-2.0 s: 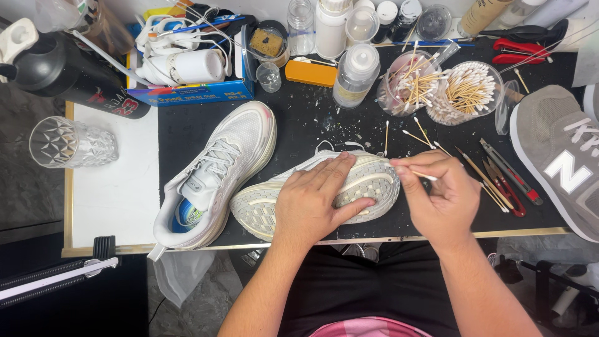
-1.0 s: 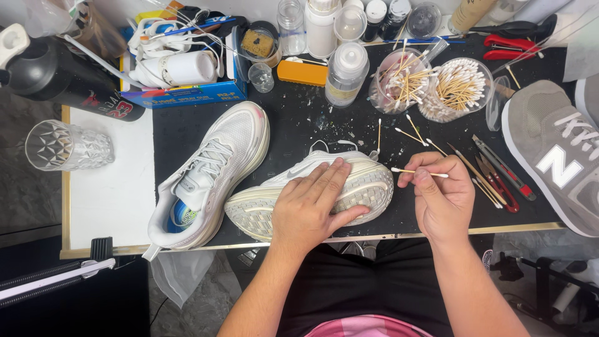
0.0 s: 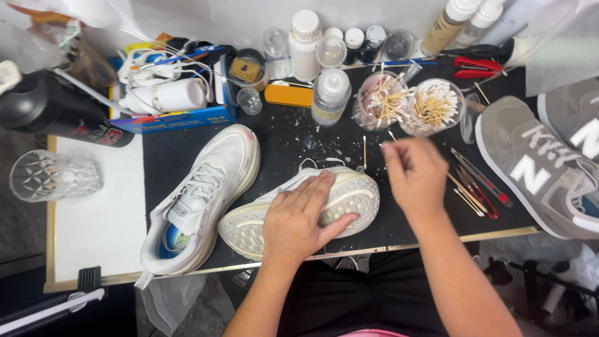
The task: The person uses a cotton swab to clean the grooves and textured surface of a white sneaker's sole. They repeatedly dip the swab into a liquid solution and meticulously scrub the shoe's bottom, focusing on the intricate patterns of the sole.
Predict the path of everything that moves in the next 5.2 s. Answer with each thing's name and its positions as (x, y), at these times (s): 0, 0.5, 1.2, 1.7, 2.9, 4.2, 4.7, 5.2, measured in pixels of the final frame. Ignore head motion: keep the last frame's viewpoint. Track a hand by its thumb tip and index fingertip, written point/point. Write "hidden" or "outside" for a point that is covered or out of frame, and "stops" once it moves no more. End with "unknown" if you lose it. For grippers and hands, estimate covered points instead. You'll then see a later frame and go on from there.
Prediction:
double-tipped wooden cotton swab: (365, 153) (359, 154) (363, 170) (383, 177) (352, 77) (363, 180) stops
right hand: (385, 142)/(392, 144) (365, 167)/(368, 160) (375, 182)/(371, 169) (392, 181)/(389, 175) (346, 80)/(350, 74) (364, 181)/(362, 174) (363, 180)/(361, 175) (368, 178)/(366, 173)

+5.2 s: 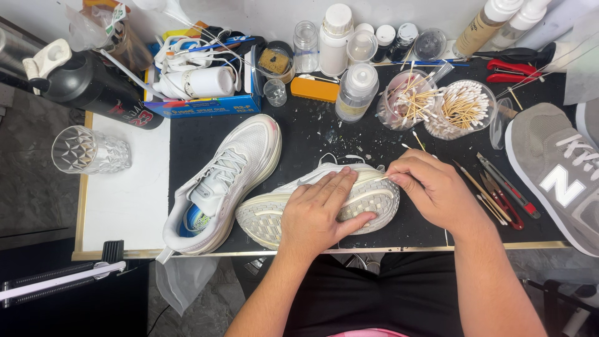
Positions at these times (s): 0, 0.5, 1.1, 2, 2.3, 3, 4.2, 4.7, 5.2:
double-tipped wooden cotton swab: (392, 176) (385, 178) (380, 180) (383, 181) (382, 182) (377, 181) (393, 179) stops
right hand: (393, 177)/(391, 172) (384, 183)/(383, 176) (382, 183)/(382, 176) (386, 184)/(387, 178) (385, 184)/(385, 178) (383, 188)/(380, 181) (387, 182)/(395, 176) (380, 183)/(389, 179) (382, 179)/(393, 177)

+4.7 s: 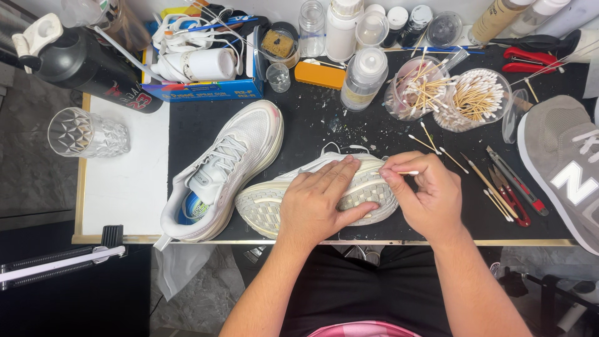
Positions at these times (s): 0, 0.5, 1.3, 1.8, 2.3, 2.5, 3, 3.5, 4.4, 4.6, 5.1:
double-tipped wooden cotton swab: (397, 172) (400, 173) (401, 171) (401, 169) (397, 172) (399, 171) (396, 172) (408, 171) (420, 91) (411, 58) (399, 157)
right hand: (386, 174)/(396, 170) (388, 170)/(400, 168) (388, 169)/(399, 167) (388, 168)/(399, 166) (386, 171)/(398, 169) (387, 169)/(398, 168) (384, 172)/(396, 169) (402, 171)/(415, 164) (420, 87)/(428, 91) (408, 53)/(422, 56) (388, 161)/(396, 155)

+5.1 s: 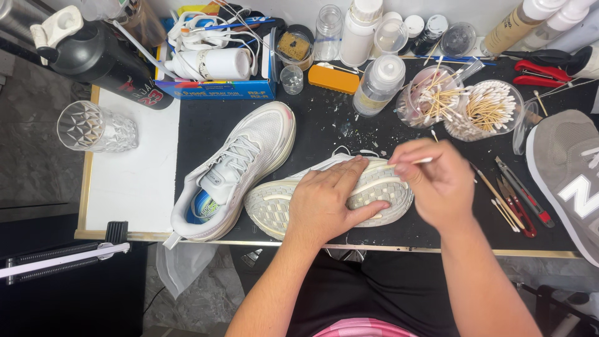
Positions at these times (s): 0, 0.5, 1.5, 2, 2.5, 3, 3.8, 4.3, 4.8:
double-tipped wooden cotton swab: (410, 163) (402, 177) (403, 175) (397, 178) (397, 180) (395, 181) (395, 175) (396, 172) (386, 175)
right hand: (399, 167)/(407, 161) (392, 171)/(398, 171) (394, 169)/(399, 167) (389, 172)/(394, 170) (381, 177)/(388, 175) (380, 175)/(388, 175) (380, 174)/(386, 174) (391, 172)/(393, 170) (391, 177)/(389, 171)

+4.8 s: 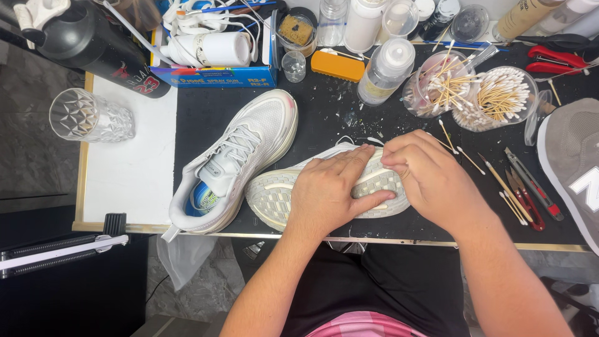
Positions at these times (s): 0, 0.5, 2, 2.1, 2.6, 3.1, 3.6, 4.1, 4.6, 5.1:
double-tipped wooden cotton swab: (390, 166) (384, 168) (416, 163) (425, 161) (421, 173) (417, 171) (418, 169) (410, 169) (407, 169) (400, 170)
right hand: (395, 168)/(393, 161) (393, 171)/(384, 163) (399, 164)/(406, 158) (408, 162)/(420, 155) (402, 173)/(410, 168) (400, 168)/(409, 165) (400, 169)/(408, 164) (407, 174)/(409, 165) (405, 176)/(408, 167) (403, 177)/(404, 167)

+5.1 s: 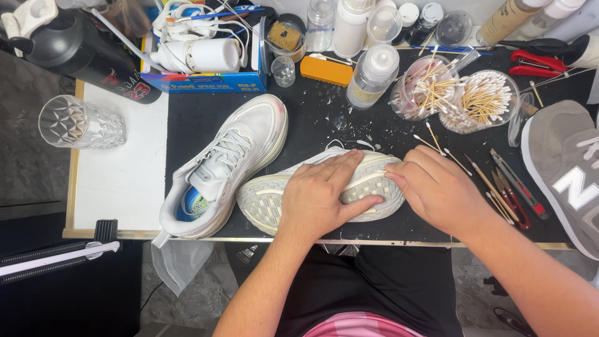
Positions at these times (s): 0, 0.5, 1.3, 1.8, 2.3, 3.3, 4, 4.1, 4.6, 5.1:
double-tipped wooden cotton swab: (389, 172) (388, 172) (388, 175) (395, 173) (403, 167) (406, 166) (396, 163) (400, 163) hidden hidden
left hand: (382, 200)/(359, 153) (382, 201)/(359, 153) (382, 203)/(360, 154) (382, 202)/(359, 154) (384, 201)/(360, 152) (382, 203)/(359, 154) (384, 201)/(359, 152) (384, 204)/(359, 154) (386, 202)/(361, 153) (399, 178)/(383, 156)
right hand: (392, 180)/(393, 170) (387, 181)/(391, 172) (387, 183)/(391, 175) (392, 179)/(397, 172) (394, 175)/(397, 167) (397, 171)/(397, 164) (389, 172)/(393, 167) (389, 171)/(393, 166) (432, 165)/(413, 174) (424, 165)/(408, 170)

